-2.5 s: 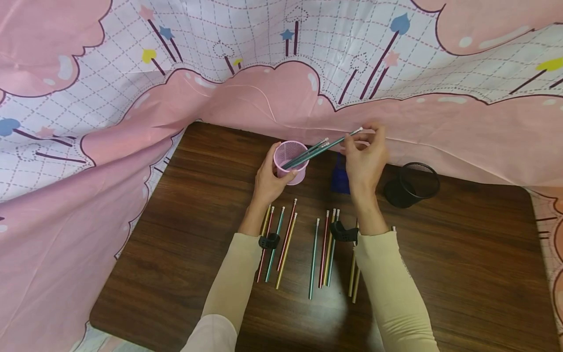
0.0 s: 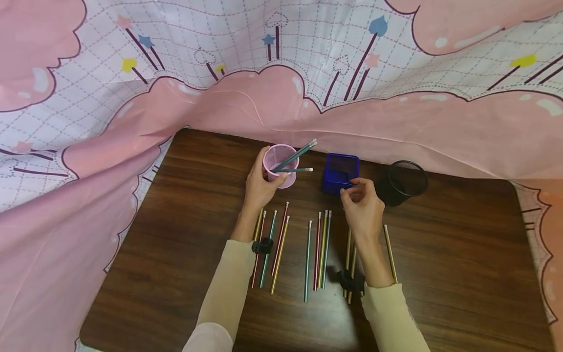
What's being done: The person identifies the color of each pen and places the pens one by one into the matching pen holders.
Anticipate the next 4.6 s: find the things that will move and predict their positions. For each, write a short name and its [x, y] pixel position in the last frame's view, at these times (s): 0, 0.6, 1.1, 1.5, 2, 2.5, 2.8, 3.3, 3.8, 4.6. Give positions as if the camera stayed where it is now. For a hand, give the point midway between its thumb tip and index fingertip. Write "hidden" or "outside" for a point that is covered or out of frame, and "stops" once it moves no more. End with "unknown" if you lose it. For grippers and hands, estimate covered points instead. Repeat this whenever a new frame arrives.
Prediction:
teal pencil: [326, 249] [326, 249] [326, 249] [326, 249] [327, 250] [329, 247] [329, 242] [325, 235] [327, 221] [336, 167]
right hand: [350, 185] [345, 207] [336, 215] [333, 219] [334, 225] [335, 218] [336, 213] [340, 201] [345, 188] [361, 141]

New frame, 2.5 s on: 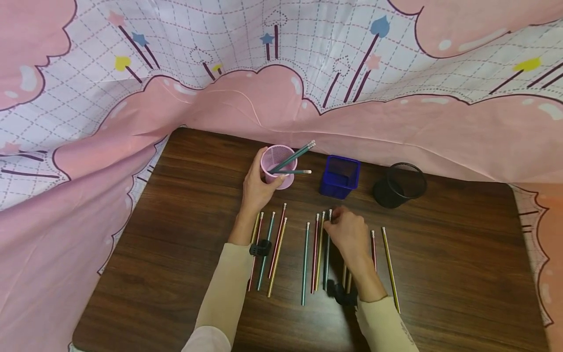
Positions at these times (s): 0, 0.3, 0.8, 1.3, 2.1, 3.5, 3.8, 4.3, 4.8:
teal pencil: [327, 249] [327, 244] [324, 237] [326, 223] [335, 169] [314, 147] [295, 158] stops
right hand: [333, 220] [334, 215] [339, 203] [344, 190] [361, 142] [344, 127] [331, 136] [320, 157] [303, 163]

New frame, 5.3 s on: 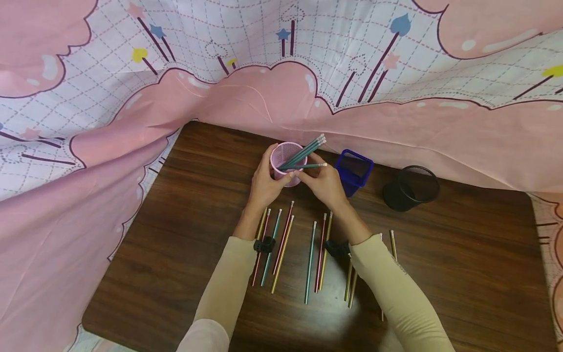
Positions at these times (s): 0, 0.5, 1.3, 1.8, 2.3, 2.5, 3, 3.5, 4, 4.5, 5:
teal pencil: [271, 248] [271, 248] [271, 248] [271, 248] [271, 248] [271, 248] [271, 248] [271, 248] [270, 248] [273, 244] [271, 235]
left hand: [289, 160] [288, 161] [284, 163] [274, 174] [272, 187] [273, 198] [279, 219] [280, 229] [280, 230] [282, 223] [283, 214]

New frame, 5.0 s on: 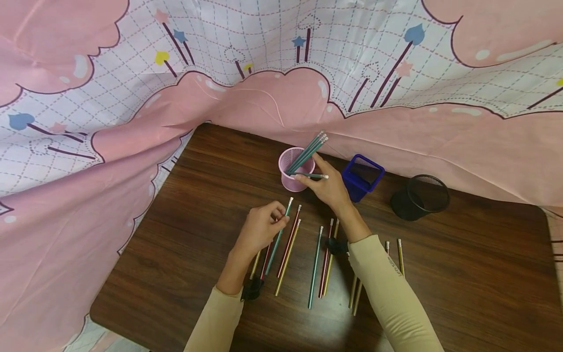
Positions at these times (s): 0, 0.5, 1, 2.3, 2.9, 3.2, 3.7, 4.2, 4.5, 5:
teal pencil: [278, 237] [275, 227] [274, 206] [280, 173] [276, 153] [273, 141] [277, 140] [286, 145] [284, 151] [284, 149]
left hand: [291, 216] [287, 203] [282, 185] [284, 153] [276, 136] [271, 128] [274, 125] [285, 129] [283, 129] [281, 145]

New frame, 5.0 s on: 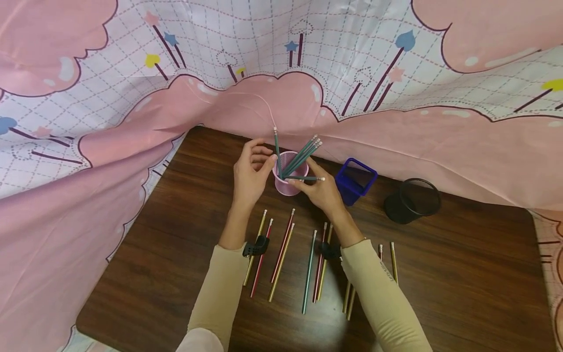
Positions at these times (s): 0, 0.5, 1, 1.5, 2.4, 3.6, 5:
teal pencil: [309, 272] [309, 272] [309, 272] [309, 272] [309, 272] [309, 269] [295, 252]
left hand: [275, 148] [282, 166] [285, 189] [291, 201] [310, 226] [317, 243] [300, 227]

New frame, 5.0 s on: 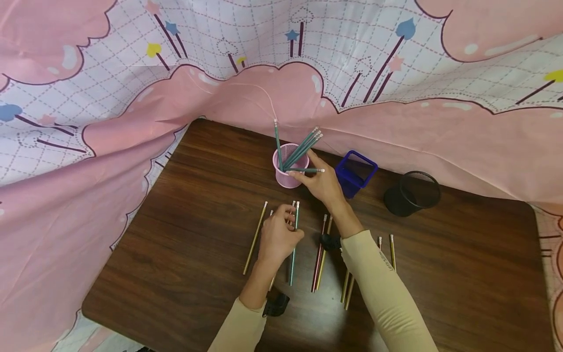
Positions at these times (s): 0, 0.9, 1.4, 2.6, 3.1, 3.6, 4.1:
teal pencil: [295, 243] [277, 212] [275, 203] [264, 155] [259, 140] [265, 136] [275, 147]
left hand: [300, 219] [280, 191] [277, 181] [261, 141] [256, 130] [260, 123] [271, 127]

